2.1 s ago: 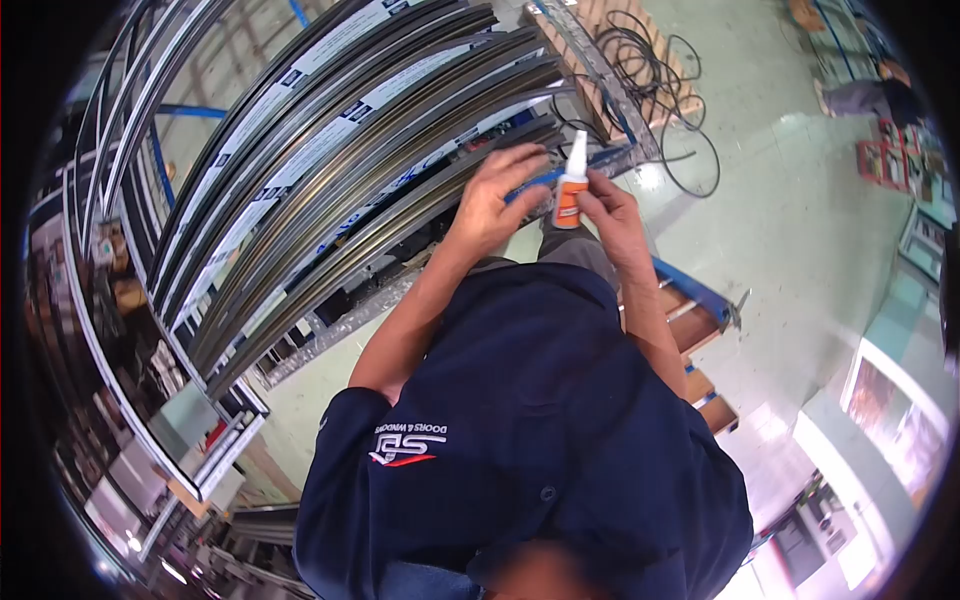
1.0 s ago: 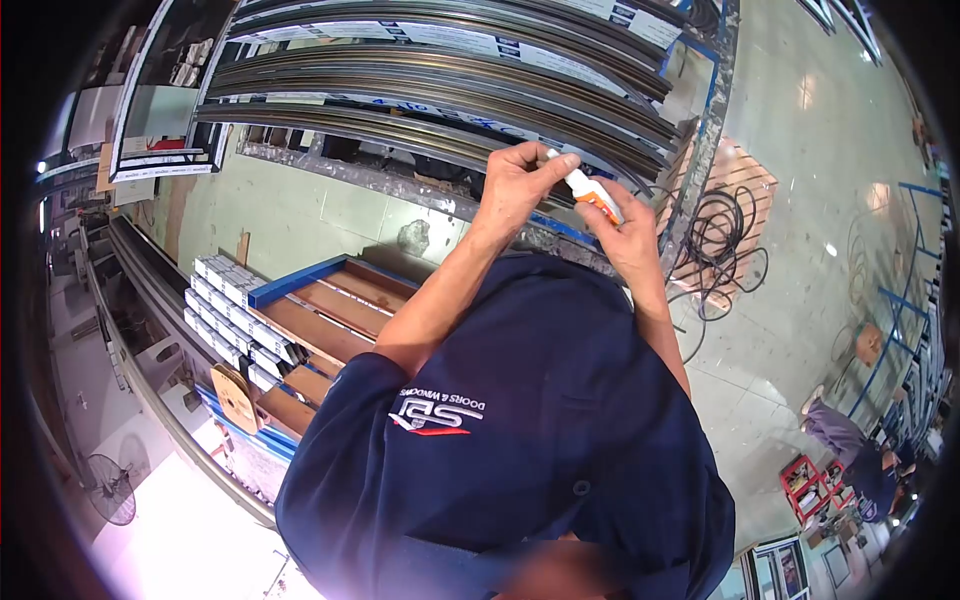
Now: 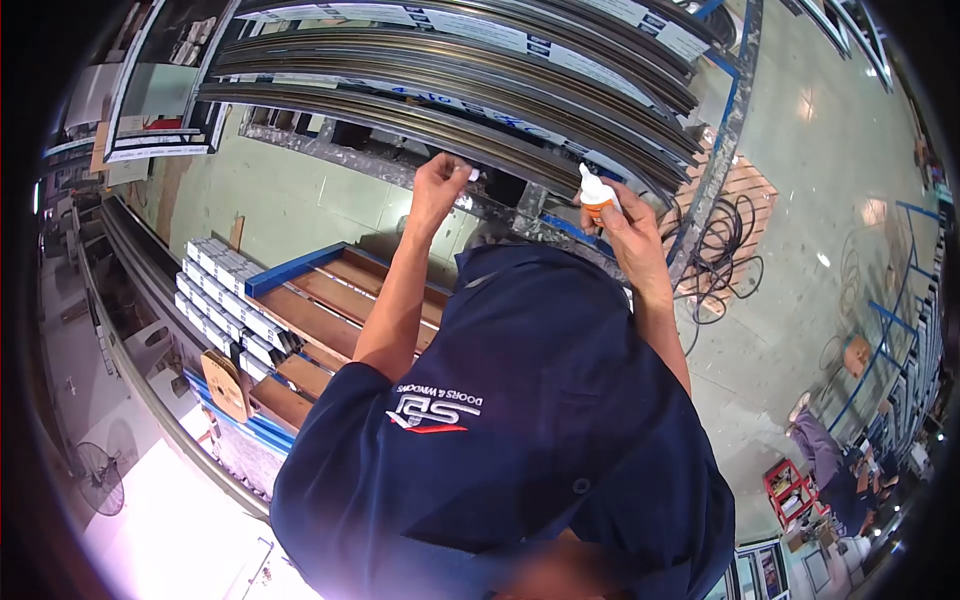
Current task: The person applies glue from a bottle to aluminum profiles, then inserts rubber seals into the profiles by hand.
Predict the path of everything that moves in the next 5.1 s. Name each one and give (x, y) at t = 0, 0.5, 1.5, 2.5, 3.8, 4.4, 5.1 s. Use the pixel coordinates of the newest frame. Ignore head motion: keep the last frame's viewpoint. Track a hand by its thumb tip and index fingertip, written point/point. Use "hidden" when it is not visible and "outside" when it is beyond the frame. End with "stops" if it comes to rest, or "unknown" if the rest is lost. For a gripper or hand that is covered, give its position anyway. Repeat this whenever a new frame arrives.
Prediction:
white glue bottle with orange label: (597, 199) (605, 210) (498, 210) (501, 213) (676, 259) (666, 227) (646, 221)
left hand: (468, 169)/(467, 172) (474, 177)/(468, 168) (479, 175)/(481, 179) (474, 165)/(477, 170) (610, 195)/(617, 185) (583, 202)/(588, 186) (581, 199)/(585, 183)
right hand: (609, 207)/(587, 183) (614, 219)/(593, 197) (499, 197)/(489, 208) (514, 206)/(484, 215) (674, 265)/(671, 253) (657, 230)/(666, 219) (639, 225)/(651, 217)

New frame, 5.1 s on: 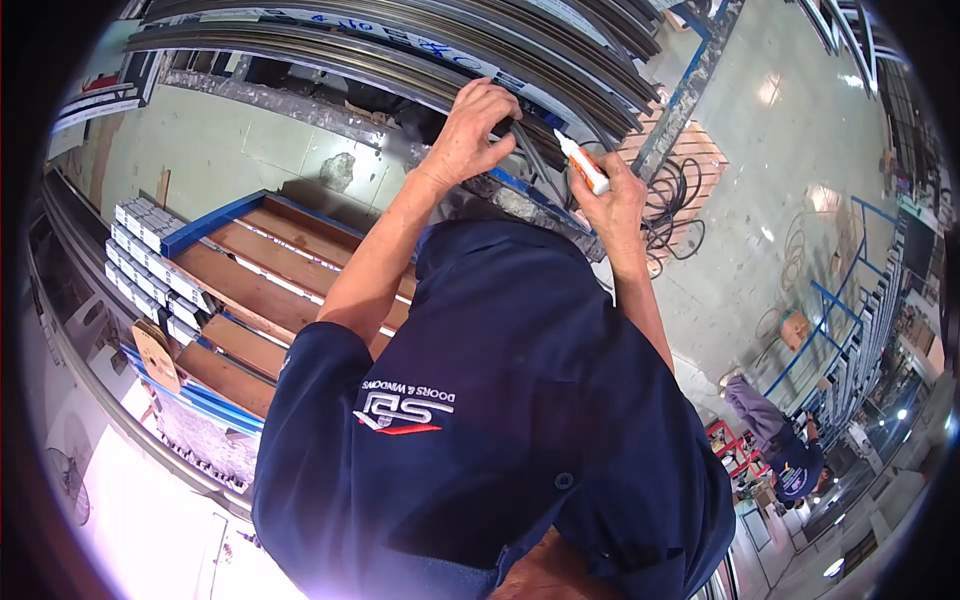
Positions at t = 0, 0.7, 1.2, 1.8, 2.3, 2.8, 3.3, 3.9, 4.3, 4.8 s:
white glue bottle with orange label: (585, 165) (591, 170) (582, 160) (585, 161) (596, 172) (587, 159) (597, 161) (604, 167) (607, 171) (592, 160)

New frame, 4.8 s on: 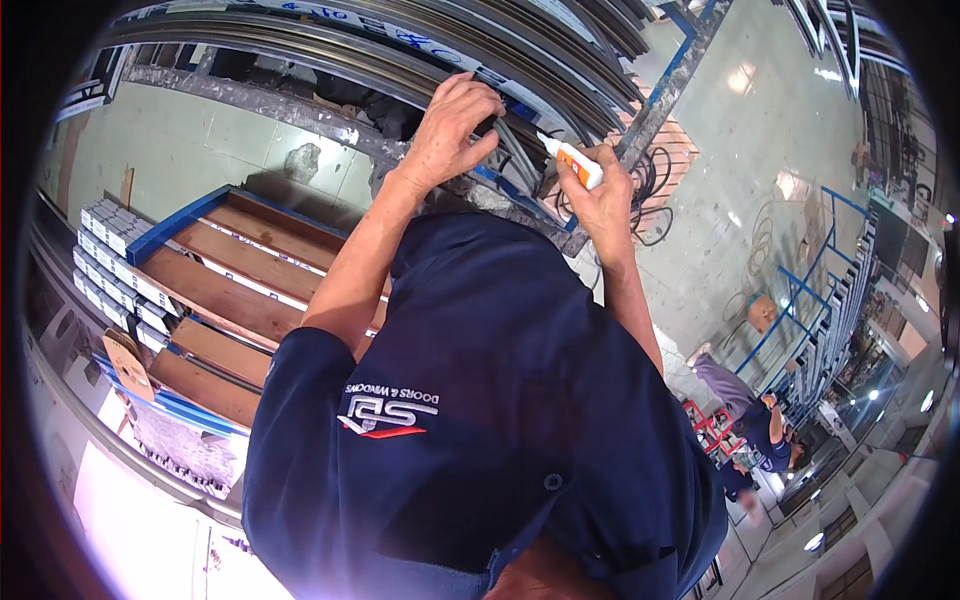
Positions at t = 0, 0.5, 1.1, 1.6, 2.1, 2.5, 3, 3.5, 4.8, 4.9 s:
white glue bottle with orange label: (576, 163) (589, 174) (593, 148) (580, 135) (596, 129) (580, 139) (577, 136) (589, 128) (610, 184) (602, 177)
black rubber seal strip: (515, 146) (516, 145) (529, 86) (520, 94) (527, 94) (529, 88) (526, 83) (526, 84) (540, 125) (542, 127)
right hand: (562, 165)/(578, 157) (574, 172)/(590, 167) (575, 149)/(594, 138) (561, 134)/(582, 123) (580, 127)/(599, 119) (564, 138)/(583, 125) (559, 135)/(581, 124) (571, 127)/(593, 116) (592, 178)/(592, 169) (583, 165)/(581, 163)

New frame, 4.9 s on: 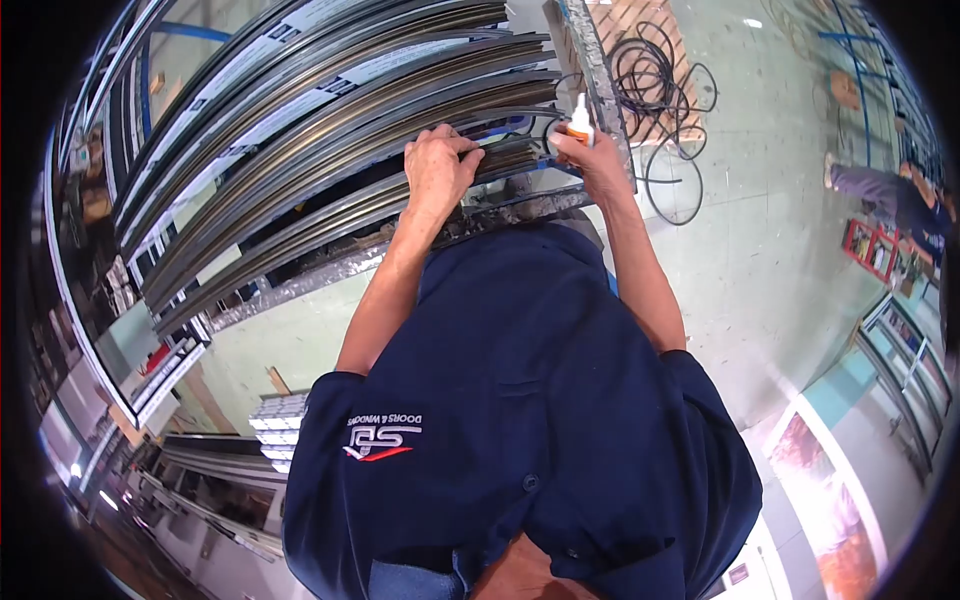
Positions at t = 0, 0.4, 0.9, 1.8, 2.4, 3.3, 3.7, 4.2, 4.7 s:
white glue bottle with orange label: (579, 129) (546, 126) (543, 126) (555, 150) (555, 152) (554, 161) (548, 164) stops
black rubber seal strip: (499, 139) (515, 140) (499, 143) (523, 149) (524, 147) (524, 147) (520, 147) stops
left hand: (478, 154)/(473, 146) (510, 148)/(500, 140) (484, 156)/(451, 170) (509, 146)/(494, 146) stops
right hand: (554, 138)/(557, 131) (521, 140)/(526, 137) (519, 140)/(525, 133) (540, 162)/(532, 138) (538, 165)/(530, 140) (535, 171)/(531, 138) (538, 176)/(524, 141) (539, 171)/(525, 139) (537, 176)/(520, 146)

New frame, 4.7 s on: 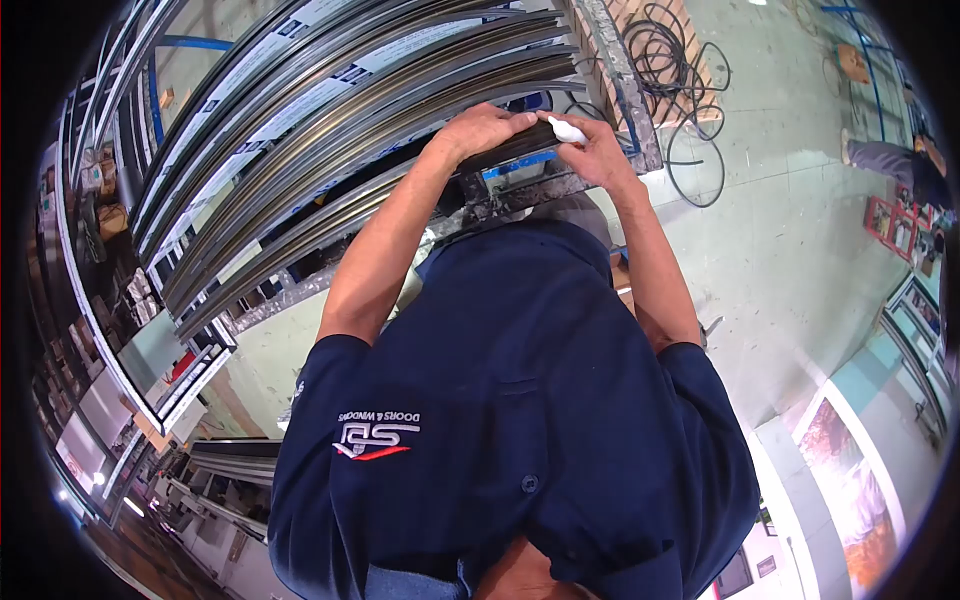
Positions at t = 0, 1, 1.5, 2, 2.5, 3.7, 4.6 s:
white glue bottle with orange label: (567, 132) (568, 124) (570, 123) (569, 124) (569, 124) (614, 139) (578, 169)
left hand: (539, 119)/(520, 128) (545, 156)/(543, 138) (550, 166)/(548, 149) (515, 145)/(517, 125) (524, 160)/(527, 139) (527, 161)/(530, 134) (474, 150)/(476, 139)
right hand: (563, 150)/(542, 120) (569, 143)/(555, 123) (569, 141)/(543, 118) (569, 143)/(541, 119) (568, 145)/(540, 120) (596, 148)/(592, 116) (571, 177)/(585, 171)

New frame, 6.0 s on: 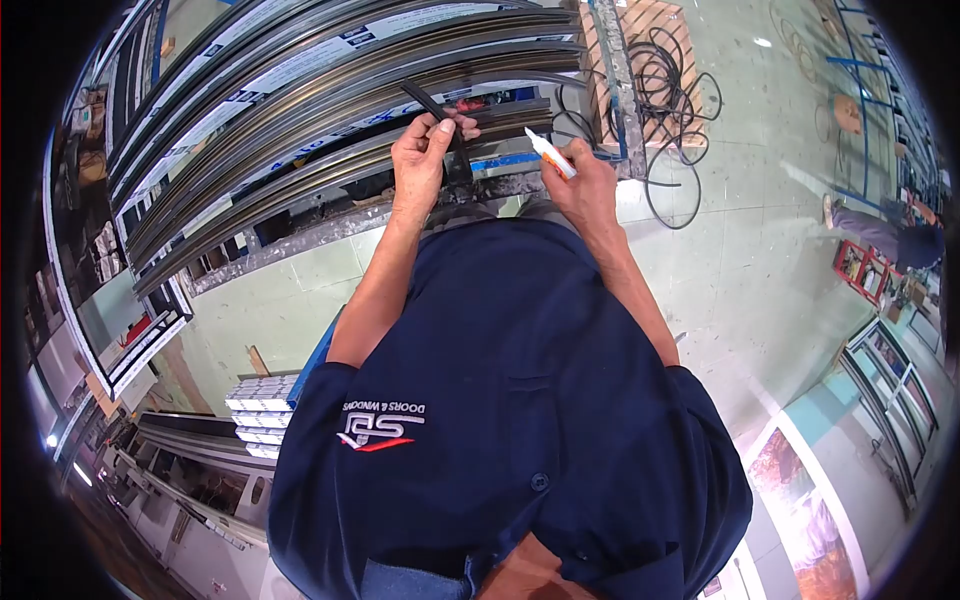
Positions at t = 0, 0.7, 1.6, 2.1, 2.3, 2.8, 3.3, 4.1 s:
white glue bottle with orange label: (554, 156) (603, 144) (577, 138) (575, 138) (575, 138) (568, 144) (578, 152) (562, 149)
black rubber seal strip: (430, 105) (481, 150) (490, 157) stops
left hand: (449, 122)/(459, 113) (483, 159)/(479, 143) stops
right hand: (546, 161)/(563, 159) (578, 148)/(583, 142) (554, 133)/(551, 139) (553, 137)/(551, 143) (552, 135)/(550, 141) (548, 136)/(548, 141) (554, 145)/(554, 150) (543, 135)/(544, 140)

